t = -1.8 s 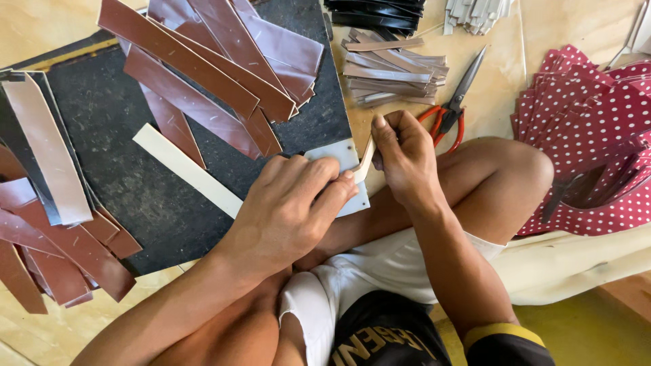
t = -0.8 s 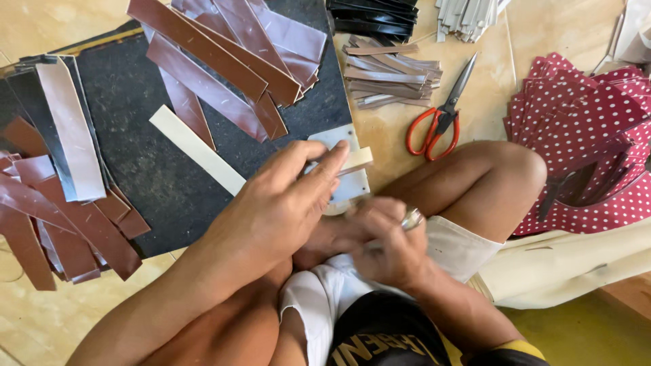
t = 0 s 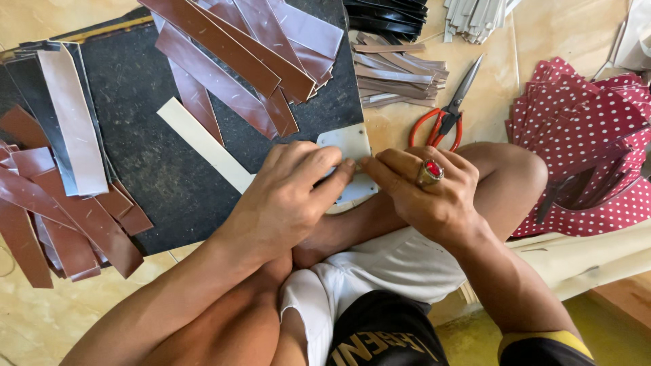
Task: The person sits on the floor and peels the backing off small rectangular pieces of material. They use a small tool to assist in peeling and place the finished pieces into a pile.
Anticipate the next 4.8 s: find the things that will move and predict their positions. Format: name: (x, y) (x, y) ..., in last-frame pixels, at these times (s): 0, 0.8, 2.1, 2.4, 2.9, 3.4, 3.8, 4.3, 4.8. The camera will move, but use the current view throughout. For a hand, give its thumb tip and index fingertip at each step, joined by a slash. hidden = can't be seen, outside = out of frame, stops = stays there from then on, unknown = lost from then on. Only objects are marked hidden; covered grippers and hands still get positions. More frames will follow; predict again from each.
tan strip with cream backing: (358, 166) (363, 153) (433, 73) (401, 69) hidden hidden hidden hidden hidden
tan strip with cream backing: (207, 146) (207, 146) (207, 146) (220, 142) (361, 146) (348, 151) (353, 159) (365, 147) (364, 149)
left hand: (336, 191)/(349, 163) (345, 176)/(354, 154) (233, 176)/(270, 150) (214, 179)/(248, 160) (327, 179)/(342, 152) (311, 177)/(332, 141) (322, 181)/(343, 152) (339, 179)/(350, 157) (348, 169)/(353, 154)
right hand: (381, 173)/(364, 159) (370, 134)/(370, 146) (479, 76)/(478, 76) (439, 76)/(447, 68) (422, 114)/(424, 103) (367, 152)/(363, 135) (370, 159)/(367, 146) (379, 142)/(378, 137) (374, 126)/(372, 137)

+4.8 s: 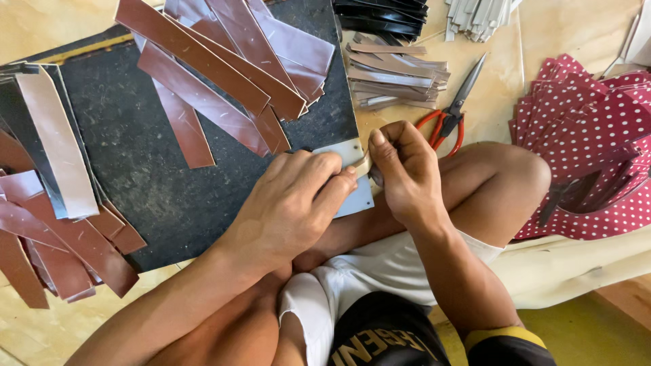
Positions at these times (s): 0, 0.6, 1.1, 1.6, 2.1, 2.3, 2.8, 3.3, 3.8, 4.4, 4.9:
tan strip with cream backing: (362, 167) (370, 146) (380, 161) (349, 177) (352, 179) (351, 181) (361, 166) (361, 167) (366, 154) (393, 134) (403, 67)
pinkish tan strip with cream backing: (58, 144) (58, 144) (58, 144) (58, 144) (58, 144) (58, 144) (58, 144) (58, 144) (58, 144) (58, 144) (56, 87)
left hand: (345, 189)/(350, 174) (342, 188)/(357, 161) (372, 191)/(375, 173) (315, 206)/(332, 174) (323, 206)/(340, 180) (326, 207)/(340, 186) (342, 196)/(352, 172) (341, 192)/(347, 179) (348, 189)/(351, 175) (350, 204)/(360, 175) (95, 122)/(26, 76)
right hand: (375, 135)/(372, 146) (389, 103)/(389, 115) (444, 194)/(446, 183) (370, 180)/(363, 163) (378, 181)/(367, 171) (387, 188)/(361, 174) (371, 151)/(367, 158) (374, 135)/(370, 149) (374, 113)/(372, 130) (430, 88)/(423, 100) (442, 70)/(446, 62)

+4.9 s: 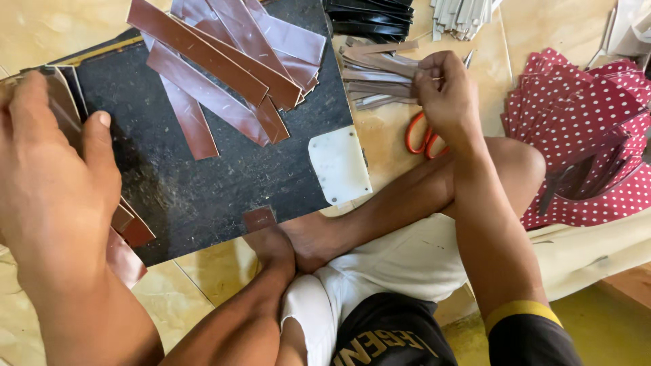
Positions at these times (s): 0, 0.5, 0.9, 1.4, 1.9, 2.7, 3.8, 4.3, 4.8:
pinkish tan strip with cream backing: (63, 102) (10, 108) (318, 184) (342, 182) (347, 180) (352, 167) (386, 122) (350, 184) (337, 173)
left hand: (98, 134)/(37, 93) (67, 124)/outside (306, 203)/(324, 172) (317, 210)/(331, 176) (322, 203)/(330, 190) (332, 190)/(341, 168) (350, 197)/(354, 166) (338, 192)/(344, 164) (313, 196)/(324, 164)
right hand: (421, 74)/(424, 66) (438, 96)/(443, 99) (389, 153)/(388, 142) (359, 177)/(356, 168) (377, 169)/(366, 156) (360, 140)/(361, 149) (435, 91)/(428, 104) (349, 229)/(357, 215) (353, 177)/(345, 158)

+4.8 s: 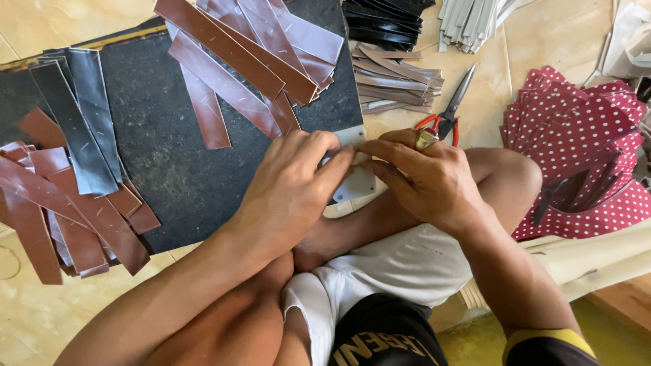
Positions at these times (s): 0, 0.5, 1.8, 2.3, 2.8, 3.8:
pinkish tan strip with cream backing: (359, 158) (358, 158) (370, 143) (374, 129) (399, 63) hidden
black strip with cream backing: (72, 129) (72, 129) (72, 129) (72, 129) (57, 60) (353, 155)
left hand: (333, 179)/(347, 148) (340, 185)/(346, 159) (357, 167)/(362, 150) (355, 172)/(373, 142) (87, 89)/(51, 52) (328, 182)/(342, 147)
right hand: (372, 165)/(366, 144) (386, 168)/(366, 152) (375, 111)/(373, 126) (387, 106)/(385, 116) (435, 68)/(435, 61) (379, 154)/(373, 137)

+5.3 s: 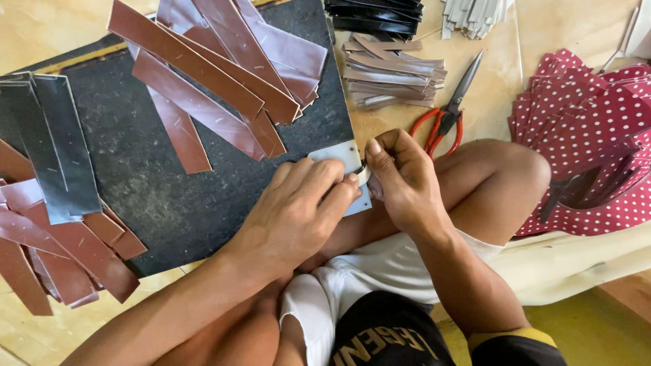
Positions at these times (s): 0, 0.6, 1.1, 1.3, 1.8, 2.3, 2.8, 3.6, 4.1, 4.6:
black strip with cream backing: (362, 175) (366, 160) (380, 144) (424, 112) (353, 198) (344, 198) (354, 188) (360, 172) (362, 159) (370, 145)
left hand: (349, 196)/(348, 187) (356, 192)/(352, 178) (363, 196)/(365, 177) (363, 213)/(374, 183) (342, 207)/(350, 170) (327, 216)/(334, 194) (330, 220)/(345, 194) (341, 203)/(346, 188) (348, 195)/(349, 181) (358, 189)/(349, 188)
right hand: (373, 147)/(371, 156) (374, 121)/(374, 135) (402, 97)/(400, 110) (495, 87)/(484, 101) (364, 232)/(368, 226) (366, 197)/(360, 186) (379, 175)/(377, 163) (369, 142)/(368, 153) (368, 121)/(369, 136) (383, 100)/(382, 112)

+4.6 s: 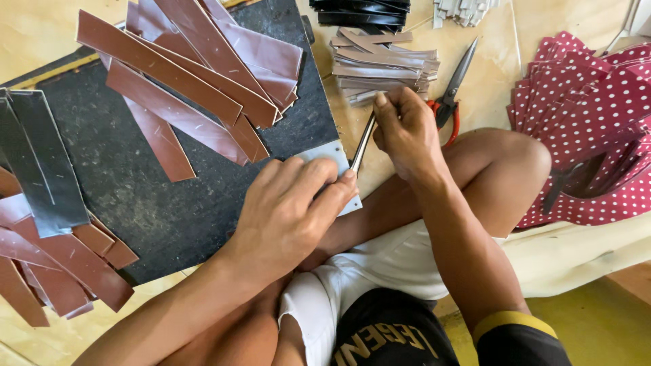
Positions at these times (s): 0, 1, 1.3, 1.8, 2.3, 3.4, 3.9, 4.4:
glossy black strip with cream backing: (50, 158) (42, 127) (154, 180) (340, 193) (342, 192) (354, 173) (365, 146) (342, 187)
left hand: (351, 188)/(341, 188) (64, 156)/(10, 144) (148, 205)/(121, 205) (323, 223)/(324, 193) (314, 228)/(329, 199) (338, 208)/(334, 192) (346, 204)/(353, 175) (341, 192)/(345, 158)
right hand: (377, 94)/(377, 107) (455, 11)/(460, 5) (463, 91)/(460, 90) (356, 192)/(351, 177) (377, 198)/(353, 187) (365, 128)/(366, 143) (383, 104)/(383, 119) (354, 246)/(368, 239)

